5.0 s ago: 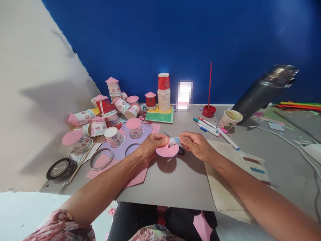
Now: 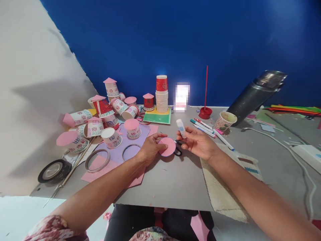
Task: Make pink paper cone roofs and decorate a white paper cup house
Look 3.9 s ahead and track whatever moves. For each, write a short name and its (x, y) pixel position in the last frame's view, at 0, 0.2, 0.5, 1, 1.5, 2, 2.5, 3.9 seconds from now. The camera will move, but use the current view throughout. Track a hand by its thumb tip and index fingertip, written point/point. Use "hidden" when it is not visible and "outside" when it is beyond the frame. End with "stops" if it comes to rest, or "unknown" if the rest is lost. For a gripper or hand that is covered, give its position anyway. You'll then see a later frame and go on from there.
pink paper cone roof: (168, 147) (167, 146) (169, 146) (171, 141) (171, 143) (170, 145) (172, 149) (170, 147)
white glue stick: (182, 129) (190, 133) (182, 137) (185, 135) (184, 138) (183, 140) stops
left hand: (169, 146)/(166, 136) (168, 146)/(166, 136) (169, 146)/(167, 134) (167, 139)/(165, 141) (168, 140)/(167, 135) (167, 141)/(165, 143) (168, 143)/(166, 146) (168, 139)/(170, 142)
right hand: (183, 134)/(181, 129) (178, 137)/(181, 137) (173, 139)/(177, 144) (177, 137)/(180, 142) (176, 139)/(180, 144) (175, 141)/(178, 146) (175, 143)/(175, 145) (174, 144)/(178, 150)

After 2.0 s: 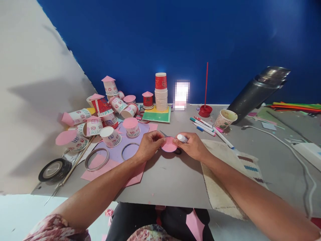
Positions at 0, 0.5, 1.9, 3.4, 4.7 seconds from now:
white glue stick: (183, 139) (181, 140) (181, 140) (184, 137) (174, 141)
left hand: (166, 140)/(164, 142) (167, 142)/(165, 145) (167, 138)/(169, 141) (166, 136)/(167, 139) (156, 125)/(168, 130)

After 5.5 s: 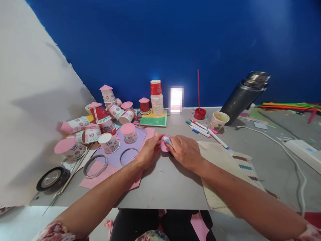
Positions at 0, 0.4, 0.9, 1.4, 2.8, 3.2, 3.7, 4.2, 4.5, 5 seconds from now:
pink paper cone roof: (165, 144) (165, 145) (165, 145) (166, 143) (158, 145) (157, 145) (156, 146) (159, 144) stops
white glue stick: (169, 142) (170, 143) (172, 142) (170, 145) (163, 140) (161, 142) (161, 142) (175, 134) (173, 132) (171, 142)
left hand: (158, 133)/(168, 137) (165, 144)/(166, 147) (161, 143)/(159, 150) (164, 143)/(164, 149) (161, 139)/(162, 136) (160, 140)/(162, 137) (161, 140)/(162, 139) (156, 137)/(158, 136) (159, 136)/(161, 132) (164, 139)/(164, 136)
right hand: (168, 143)/(172, 145) (168, 144)/(171, 143) (169, 142)/(173, 143) (167, 145)/(170, 144) (166, 147)/(167, 150) (168, 142)/(165, 155) (166, 148)/(169, 153) (173, 133)/(174, 139) (172, 136)/(173, 135) (169, 143)/(170, 145)

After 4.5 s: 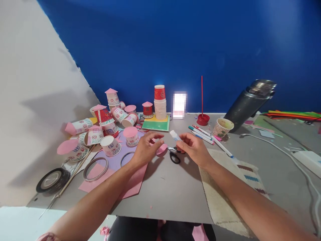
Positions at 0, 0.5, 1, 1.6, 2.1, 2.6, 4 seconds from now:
pink paper cone roof: (162, 149) (162, 149) (162, 149) (162, 149) (166, 147) (164, 147) (165, 141)
white glue stick: (177, 137) (174, 147) (182, 137) (184, 140) (175, 138) (172, 140) (169, 138)
left hand: (162, 140)/(165, 137) (167, 144)/(168, 141) (159, 134)/(166, 136) (159, 133)/(159, 139) (156, 132)/(158, 135) (161, 134)/(169, 139) (158, 134)/(171, 135)
right hand: (175, 141)/(176, 141) (172, 149)/(173, 151) (182, 135)/(178, 140) (175, 144)/(186, 148) (170, 144)/(175, 147) (168, 142)/(169, 142) (167, 139)/(172, 139)

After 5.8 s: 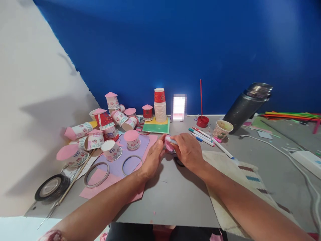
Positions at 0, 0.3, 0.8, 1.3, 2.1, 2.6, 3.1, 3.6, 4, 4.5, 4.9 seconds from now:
pink paper cone roof: (169, 145) (167, 145) (168, 147) (170, 145) (165, 147) (171, 161) stops
white glue stick: (172, 141) (171, 141) (170, 142) (170, 141) (177, 136) (185, 133) (182, 137) (178, 137) (187, 136) (179, 147) (183, 142)
white paper cup with a drawn blue window: (111, 150) (111, 150) (111, 150) (111, 150) (111, 150) (111, 150) (112, 152) (137, 151) (165, 153) (166, 164) (165, 159)
left hand: (161, 140)/(168, 135) (161, 139)/(174, 138) (157, 135)/(171, 137) (165, 141)/(171, 138) (164, 143)/(169, 139) (152, 134)/(154, 124) (121, 156)/(109, 143) (127, 150)/(138, 144) (170, 155)/(169, 147) (167, 173)/(173, 160) (168, 169)/(171, 154)
right hand: (171, 142)/(172, 140) (173, 142)/(172, 141) (173, 143)/(171, 142) (172, 142)/(172, 141) (179, 131)/(182, 140) (183, 131)/(183, 131) (178, 137)/(179, 137) (178, 137)/(176, 135) (185, 135)/(184, 135) (174, 151)/(174, 149) (177, 141)/(179, 143)

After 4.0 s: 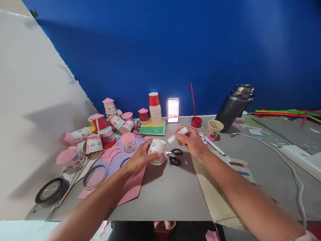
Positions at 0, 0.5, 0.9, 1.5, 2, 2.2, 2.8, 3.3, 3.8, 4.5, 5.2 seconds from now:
pink paper cone roof: (165, 159) (165, 159) (165, 159) (165, 159) (165, 159) (165, 159) (165, 159) (165, 159) (165, 159) (165, 159) (158, 156)
white glue stick: (178, 135) (170, 146) (174, 141) (170, 146) (172, 147) (173, 148) (175, 147) (171, 148) (171, 143) (174, 141) (163, 147)
white paper cup with a drawn blue window: (156, 151) (158, 162) (157, 157) (156, 158) (156, 164) (154, 163) (151, 164) (157, 170) (157, 168) (153, 151) (141, 142)
left hand: (163, 154)/(162, 146) (161, 171)/(167, 159) (161, 167)/(164, 153) (158, 168)/(163, 156) (161, 172)/(165, 162) (161, 171)/(165, 161) (154, 166)/(164, 160) (161, 177)/(167, 169) (157, 176)/(167, 168) (159, 158)/(157, 147) (149, 142)/(145, 137)
right hand: (175, 134)/(175, 135) (166, 150)/(166, 148) (169, 140)/(171, 143) (166, 148)/(167, 147) (167, 150)/(167, 149) (170, 151)/(169, 151) (171, 152)/(170, 151) (169, 152)/(167, 152) (168, 142)/(168, 144) (168, 137)/(174, 142) (161, 158)/(158, 147)

